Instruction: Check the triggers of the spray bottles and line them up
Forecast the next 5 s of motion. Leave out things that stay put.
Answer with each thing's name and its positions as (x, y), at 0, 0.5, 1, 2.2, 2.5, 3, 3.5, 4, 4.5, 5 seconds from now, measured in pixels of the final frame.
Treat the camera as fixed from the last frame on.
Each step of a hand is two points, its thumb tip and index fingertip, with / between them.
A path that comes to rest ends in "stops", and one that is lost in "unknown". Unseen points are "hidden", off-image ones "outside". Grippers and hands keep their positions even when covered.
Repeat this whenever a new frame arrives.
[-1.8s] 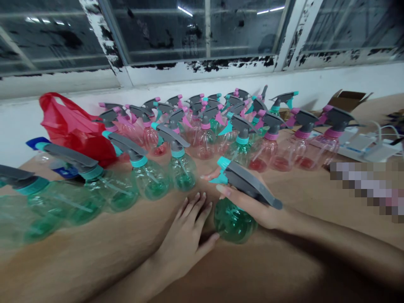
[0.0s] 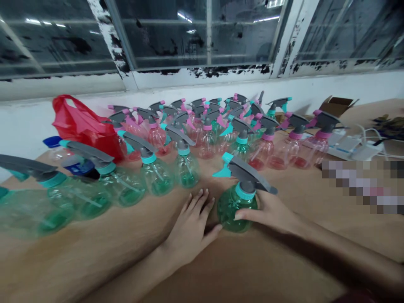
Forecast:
green spray bottle with grey and teal trigger: (230, 182) (225, 174) (213, 158) stops
green spray bottle with grey and teal trigger: (240, 147) (240, 147) (240, 147) (244, 144) (255, 154) (262, 216) (241, 243) (242, 215) (232, 197) (235, 197)
left hand: (219, 225)/(214, 200) (215, 225)/(213, 208) (205, 210)/(209, 203) (215, 195)/(217, 184) (217, 195)/(218, 183) (257, 258)/(239, 198) (242, 263)/(233, 215) (216, 236)/(209, 197) (213, 233)/(207, 199) (213, 228)/(208, 199)

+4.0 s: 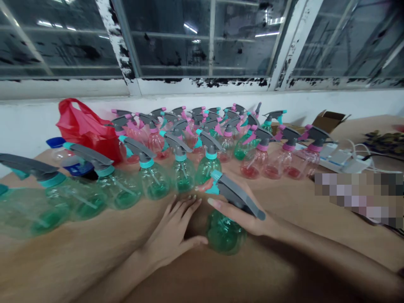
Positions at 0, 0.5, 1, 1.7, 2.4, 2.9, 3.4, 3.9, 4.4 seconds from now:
green spray bottle with grey and teal trigger: (227, 222) (222, 211) (225, 211) (225, 211) (225, 211) (226, 212) (227, 211) (226, 211) hidden
left hand: (209, 242)/(204, 203) (205, 239)/(202, 205) (206, 235)/(202, 205) (199, 225)/(199, 203) stops
right hand: (212, 202)/(204, 194) (209, 216)/(202, 194) (213, 206)/(217, 207) (211, 205)/(203, 192) (214, 205)/(202, 189) (214, 204)/(214, 199) (215, 204)/(206, 192) (214, 204)/(204, 189) unknown

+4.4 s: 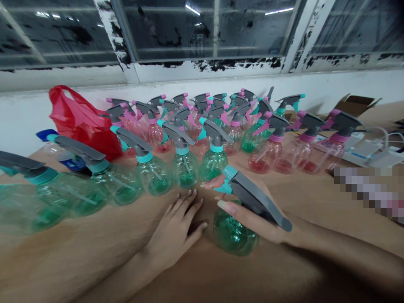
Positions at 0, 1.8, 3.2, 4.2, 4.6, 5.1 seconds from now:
green spray bottle with grey and teal trigger: hidden (239, 215) (241, 206) (243, 206) (246, 201) (249, 196)

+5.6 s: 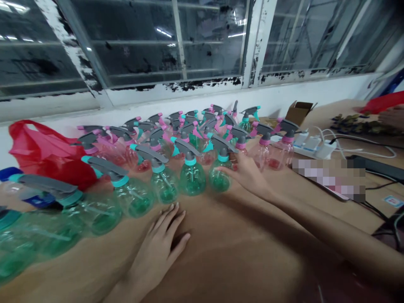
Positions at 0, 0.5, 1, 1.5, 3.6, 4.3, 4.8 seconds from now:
pink spray bottle with grey and pink trigger: (240, 152) (240, 152) (240, 152) (237, 154) (223, 241) (218, 213) (218, 206)
left hand: (187, 234)/(185, 214) (184, 234)/(184, 213) (181, 231)/(184, 211) (197, 240)/(200, 223) (233, 277)/(220, 217) (202, 247)/(202, 214) (204, 248)/(201, 217)
right hand: (218, 168)/(226, 158) (213, 163)/(220, 153) (226, 169)/(230, 154) (242, 156)/(247, 147) (199, 232)/(193, 219) (202, 198)/(198, 196) (203, 192)/(198, 187)

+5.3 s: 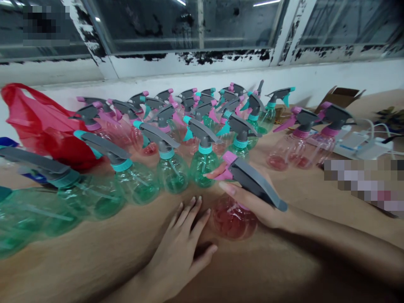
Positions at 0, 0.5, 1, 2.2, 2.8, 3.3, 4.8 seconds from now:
right hand: (223, 187)/(216, 182) (221, 189)/(219, 184) (223, 185)/(225, 192) (226, 185)/(221, 179) stops

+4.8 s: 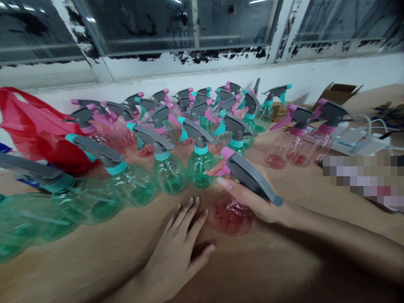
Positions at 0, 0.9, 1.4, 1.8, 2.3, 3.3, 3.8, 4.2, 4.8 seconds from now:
pink spray bottle with grey and pink trigger: (236, 203) (238, 204) (238, 203) (238, 203) (239, 204) (239, 205) (261, 194) (279, 159) (262, 144)
left hand: (210, 245)/(208, 213) (210, 245)/(208, 214) (209, 243)/(208, 213) (210, 244)/(209, 214) (209, 244)/(208, 214) (210, 244)/(207, 213) (211, 248)/(216, 226) (237, 234)/(242, 212) (250, 215)/(255, 197)
right hand: (219, 184)/(217, 178) (223, 185)/(218, 180) (223, 185)/(218, 179) (222, 185)/(219, 180) (220, 186)/(223, 187) (221, 219)/(221, 187) (253, 217)/(251, 183) (275, 166)/(281, 151) (255, 148)/(266, 134)

